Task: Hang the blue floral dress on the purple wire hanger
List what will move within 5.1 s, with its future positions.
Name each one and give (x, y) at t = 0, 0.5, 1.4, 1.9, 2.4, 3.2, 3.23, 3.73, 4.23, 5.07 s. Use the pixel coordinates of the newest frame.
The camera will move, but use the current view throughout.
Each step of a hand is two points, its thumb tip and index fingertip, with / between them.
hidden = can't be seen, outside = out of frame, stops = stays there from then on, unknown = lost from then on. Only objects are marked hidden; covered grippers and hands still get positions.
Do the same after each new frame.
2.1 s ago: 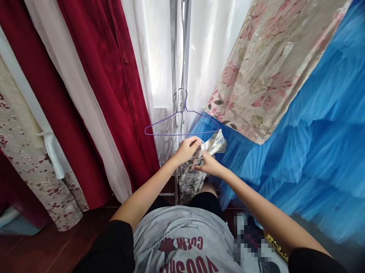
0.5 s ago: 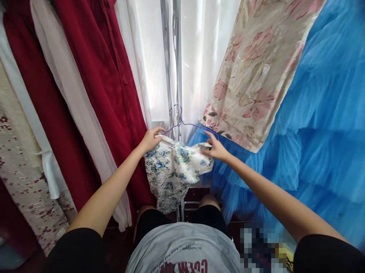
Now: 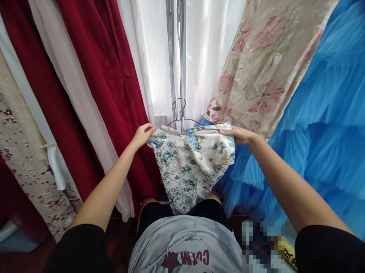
blue floral dress: (189, 163) (180, 163) hidden hidden (173, 166) (179, 164) (179, 164) (178, 162) (179, 167) (189, 182)
left hand: (156, 129)/(156, 129) (146, 142)/(146, 143) unknown

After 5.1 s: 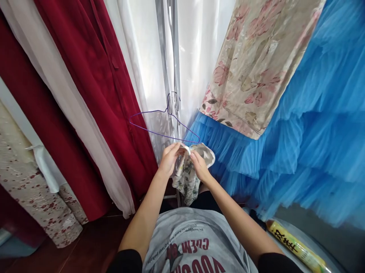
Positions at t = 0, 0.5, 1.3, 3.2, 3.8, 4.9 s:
blue floral dress: (188, 174) (203, 175) (180, 159) (186, 151) (181, 159) (180, 158)
purple wire hanger: (165, 125) (165, 125) (166, 123) (191, 104) (181, 119) (181, 119)
left hand: (180, 142)/(183, 145) (195, 188)/(187, 189) (146, 156)/(144, 157) (145, 129)/(160, 130) (159, 168)/(157, 164) (171, 175)/(158, 168)
right hand: (191, 153)/(189, 160) (206, 156)/(206, 154) (184, 119)/(185, 123) (220, 118)/(215, 124) (233, 138)/(233, 134) (191, 169)/(195, 173)

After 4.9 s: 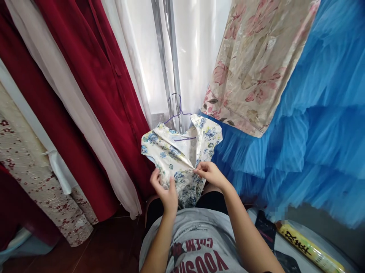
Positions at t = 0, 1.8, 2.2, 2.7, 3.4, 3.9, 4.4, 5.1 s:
blue floral dress: (182, 159) (182, 149) (197, 155) (196, 166) (190, 179) (179, 170) (176, 163) (191, 160)
left hand: (175, 176)/(162, 170) (137, 127)/(139, 131) (165, 155)/(167, 159) (199, 142)/(203, 144) (173, 178)/(165, 178) (150, 150)/(151, 147) (165, 126)/(161, 122) (154, 131)/(155, 134)
right hand: (194, 170)/(198, 173) (187, 143)/(191, 146) (207, 145)/(211, 149) (189, 162)/(189, 160) (206, 148)/(204, 151) (195, 145)/(194, 135) (195, 139)/(195, 136) (209, 119)/(206, 126)

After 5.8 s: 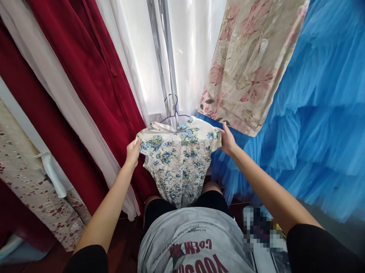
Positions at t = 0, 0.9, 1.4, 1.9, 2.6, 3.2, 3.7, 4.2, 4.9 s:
blue floral dress: (181, 159) hidden hidden (170, 159) (173, 157) (175, 157) (175, 160) stops
right hand: (212, 124)/(205, 133) (222, 212)/(202, 170) (204, 186)/(196, 181) (184, 162)/(186, 165) (185, 165)/(190, 172) (170, 124)/(172, 127) (177, 128)/(178, 131) (176, 131)/(182, 134) (173, 151)/(175, 155)

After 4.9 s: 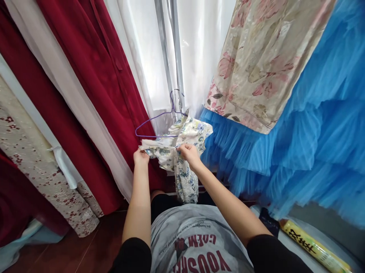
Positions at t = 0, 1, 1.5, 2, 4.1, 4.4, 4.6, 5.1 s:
blue floral dress: (182, 155) (201, 184) (202, 158) (187, 155) (163, 170) (187, 146) (184, 150) (188, 156)
purple wire hanger: (168, 124) (168, 124) (168, 124) (165, 122) (171, 133) (193, 101) (182, 106) (183, 117)
left hand: (141, 142)/(143, 143) (201, 166)/(208, 170) (189, 158)/(188, 157) (159, 154)/(158, 155) unknown
right hand: (179, 147)/(181, 151) (202, 165)/(203, 167) (215, 117)/(220, 120) (187, 116)/(195, 119) (207, 132)/(207, 139) (218, 115)/(219, 121) (210, 113)/(211, 117) (214, 139)/(215, 140)

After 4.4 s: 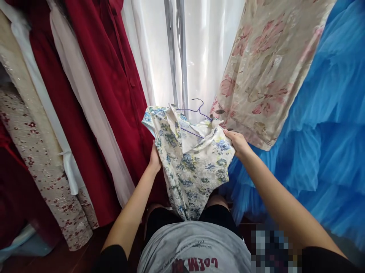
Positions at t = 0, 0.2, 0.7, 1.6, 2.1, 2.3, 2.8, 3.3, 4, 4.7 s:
blue floral dress: (189, 159) (186, 162) (190, 169) (183, 171) (186, 172) (191, 164) (187, 162) (189, 168) (189, 159) (205, 172)
purple wire hanger: (197, 119) (186, 123) (187, 132) stops
right hand: (220, 131)/(221, 136) (212, 128)/(214, 132) (216, 154)/(217, 155) (201, 172)/(202, 180) (202, 174)/(204, 182) (197, 176)/(199, 184) (194, 154)/(195, 160) (191, 131)/(190, 136) (192, 151)/(194, 156) (218, 156)/(217, 164)

